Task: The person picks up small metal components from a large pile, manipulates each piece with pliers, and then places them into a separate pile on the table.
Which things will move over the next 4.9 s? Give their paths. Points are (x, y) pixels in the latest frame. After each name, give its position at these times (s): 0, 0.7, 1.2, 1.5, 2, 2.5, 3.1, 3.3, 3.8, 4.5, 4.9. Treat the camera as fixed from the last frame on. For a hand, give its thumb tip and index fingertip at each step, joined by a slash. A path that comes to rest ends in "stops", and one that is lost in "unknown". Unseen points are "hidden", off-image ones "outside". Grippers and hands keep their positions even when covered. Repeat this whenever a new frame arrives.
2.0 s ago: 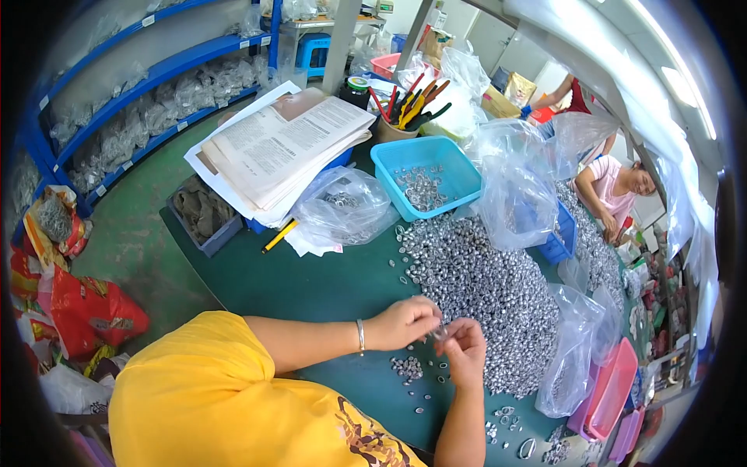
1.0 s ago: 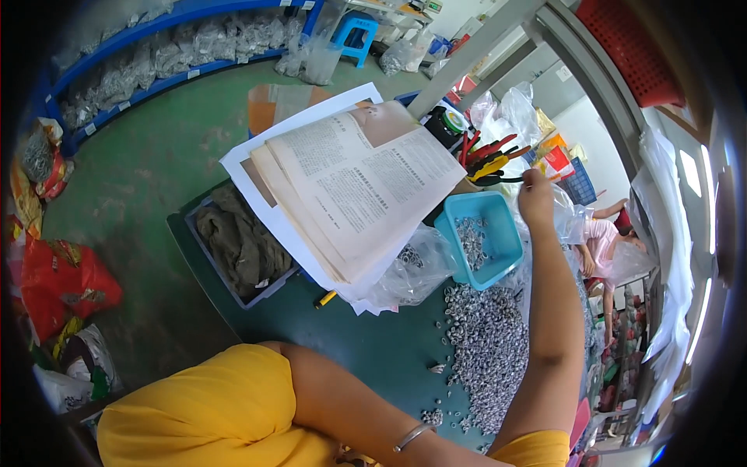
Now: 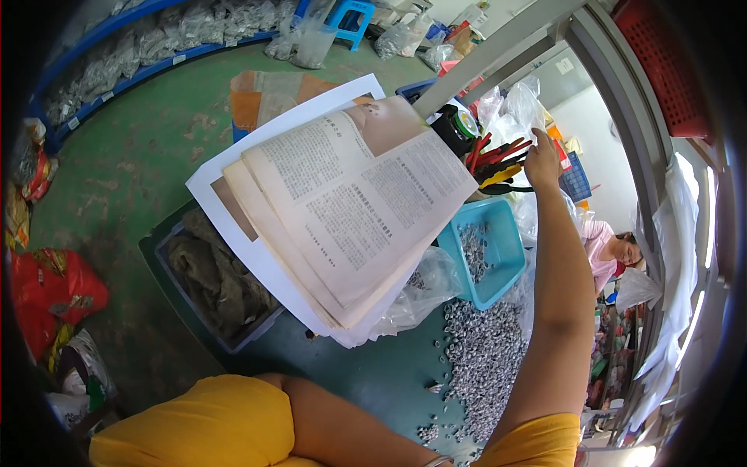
orange-handled pliers: (511, 162) (526, 166) (573, 271) (492, 378) (477, 398) (456, 398) (449, 398) (447, 398) (451, 399) (448, 404) (450, 409)
silver ring piece with ball ends: hidden hidden (517, 369) (500, 380) (475, 396) (479, 381) (480, 385) (478, 388) (474, 391) (466, 397) (467, 409)
left hand: outside outside (546, 380)/(530, 350) (518, 381)/(512, 376) (479, 412)/(487, 390) (476, 380)/(480, 373) (479, 383)/(482, 377) (478, 389)/(484, 382) (472, 397)/(482, 387) (471, 387)/(471, 385) (475, 398)/(474, 397)
right hand: (535, 146)/(537, 129) (554, 155)/(560, 154) (594, 316)/(595, 316) (503, 415)/(508, 408) (465, 418)/(482, 398) (450, 424)/(469, 404) (450, 425)/(474, 401) (449, 425)/(471, 402) (455, 421)/(480, 402) (454, 423)/(473, 409) (453, 420)/(476, 408)

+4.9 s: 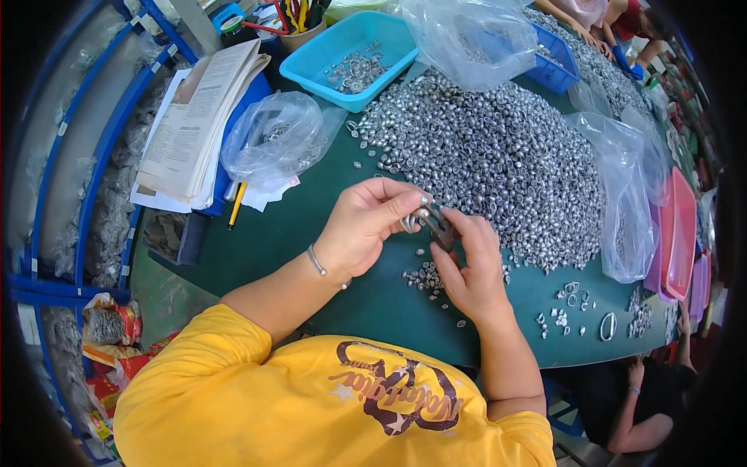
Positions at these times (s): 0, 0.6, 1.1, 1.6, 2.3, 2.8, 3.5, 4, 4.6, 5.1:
orange-handled pliers: (446, 235) (448, 240) (448, 246) (436, 241) (445, 243) (461, 232) (439, 242) (451, 247) (445, 245) (445, 261)
silver ring piece with ball ends: (416, 217) (425, 211) (431, 225) (411, 213) (416, 216) (403, 210) (410, 213) (417, 219) (419, 231) (420, 251)
left hand: (410, 194)/(416, 195) (420, 226)/(420, 183) (422, 236)/(430, 205) (405, 226)/(408, 203) (408, 232)/(415, 205) (405, 220)/(409, 188) (407, 231)/(412, 197) (409, 240)/(417, 208) (410, 247)/(426, 221) (417, 275)/(424, 237)
right hand: (442, 247)/(448, 212) (445, 252)/(448, 217) (436, 254)/(447, 219) (432, 264)/(454, 207) (448, 262)/(442, 219) (461, 250)/(462, 208) (435, 256)/(441, 220) (445, 251)/(452, 225) (445, 256)/(444, 228) (435, 276)/(451, 248)

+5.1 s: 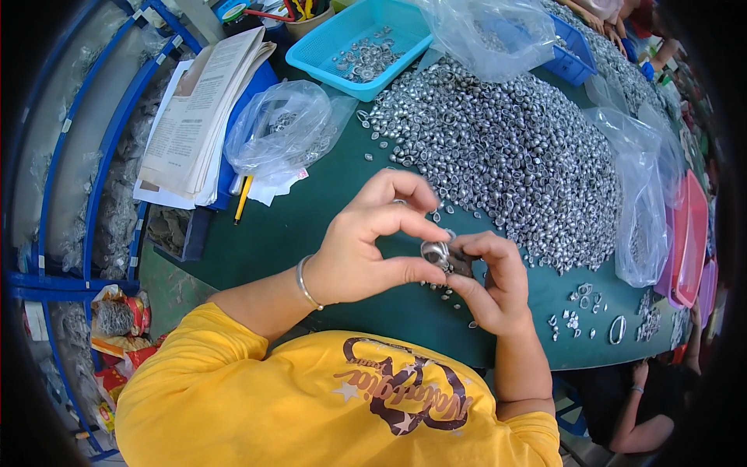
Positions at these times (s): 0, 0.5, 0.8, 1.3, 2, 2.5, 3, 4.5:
orange-handled pliers: (461, 263) (451, 273) (438, 258) (439, 259) (441, 239) (440, 236) (440, 241) (452, 263)
silver ring piece with ball ends: (435, 253) (443, 240) (416, 232) (405, 222) (385, 213) (386, 214) (385, 208) (419, 249)
left hand: (431, 278)/(441, 239) (441, 262)/(455, 218) (418, 263)/(429, 210) (408, 254)/(417, 204) (379, 202)/(398, 194) (386, 233)/(394, 191) (383, 222)/(392, 185) (417, 266)/(424, 205)
right hand: (450, 278)/(468, 250) (416, 292)/(433, 222) (427, 284)/(437, 217) (441, 299)/(439, 231) (465, 286)/(466, 217) (465, 284)/(466, 216) (463, 278)/(455, 222) (430, 272)/(465, 228)

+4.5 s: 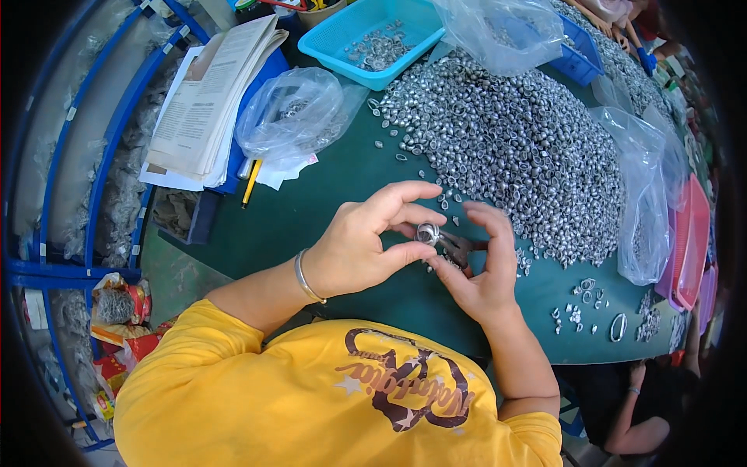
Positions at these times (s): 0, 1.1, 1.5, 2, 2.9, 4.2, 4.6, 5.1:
orange-handled pliers: (459, 250) (471, 250) (471, 249) (471, 235) (464, 229) (442, 219) stops
silver ring piece with ball ends: (427, 233) (425, 231) (421, 225) (405, 207) (374, 211) (412, 236) (418, 253) (411, 258)
plain silver ring: hidden hidden hidden hidden hidden (397, 242) (407, 251) (402, 258)
wide silver ring: hidden hidden hidden (426, 216) (419, 218) (402, 214) stops
left hand: (425, 250)/(434, 190) (416, 252)/(426, 199) (419, 250)/(432, 209) (402, 203)/(409, 187) (377, 215)/(383, 199) (396, 256)/(398, 233) (406, 268)/(415, 238) (400, 275)/(410, 250)
right hand: (436, 258)/(472, 215) (492, 284)/(496, 230) (489, 287)/(494, 232) (496, 276)/(502, 228) (504, 260)/(495, 214) (416, 239)/(415, 221) (418, 257)/(423, 246) (415, 274)/(424, 266)

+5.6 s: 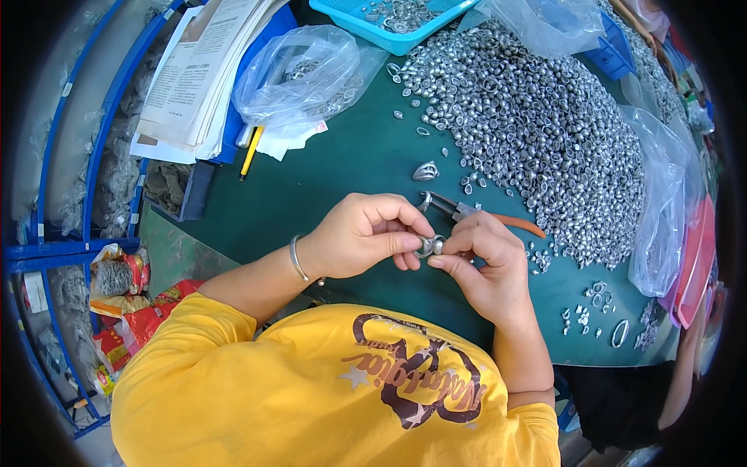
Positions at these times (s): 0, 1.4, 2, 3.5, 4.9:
orange-handled pliers: (472, 214) (528, 208) (553, 184) (424, 199) (447, 199)
silver ring piece with ball ends: (434, 246) (403, 269) stops
plain silver ring: (424, 248) (375, 256) stops
wide silver ring: (425, 201) (399, 225) (393, 241) stops
ridged clump of silver rings: (426, 172) (426, 172) (439, 162) (391, 171) (398, 166)
left hand: (416, 241)/(425, 234) (391, 232)/(386, 227) (429, 177)/(431, 160) (390, 178)/(378, 169) (393, 175)/(387, 158)
right hand: (439, 258)/(453, 254) (527, 223)/(535, 175) (540, 235)/(532, 153) (458, 240)/(448, 203) (478, 243)/(476, 212)

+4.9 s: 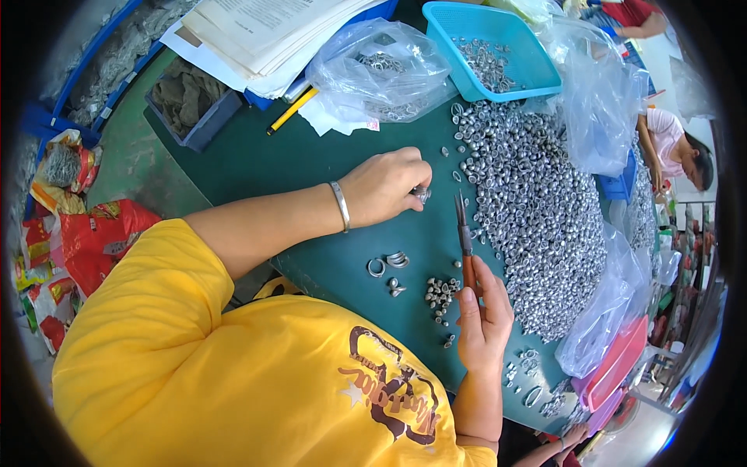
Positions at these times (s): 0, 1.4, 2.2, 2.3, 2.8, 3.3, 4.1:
orange-handled pliers: (466, 246) (456, 261) (449, 256) (468, 249) (464, 254) (492, 270) (495, 265)
ridged clump of silver rings: (421, 194) (425, 200) (423, 202) (429, 208) (464, 158) (464, 158) hidden
rounded silver ring piece: hidden hidden hidden hidden (434, 118) (448, 121) (466, 126)
left hand: (414, 200)/(420, 184) (409, 198)/(411, 197) (415, 212)/(421, 194) (414, 213)/(420, 194) (414, 204)/(415, 181) (439, 129)/(446, 119) (472, 134)/(471, 128)
right hand: (469, 290)/(476, 264) (462, 302)/(469, 275) (459, 298)/(463, 269) (473, 295)/(480, 264) (472, 291)/(478, 264) (491, 308)/(501, 285) (493, 303)/(504, 280)

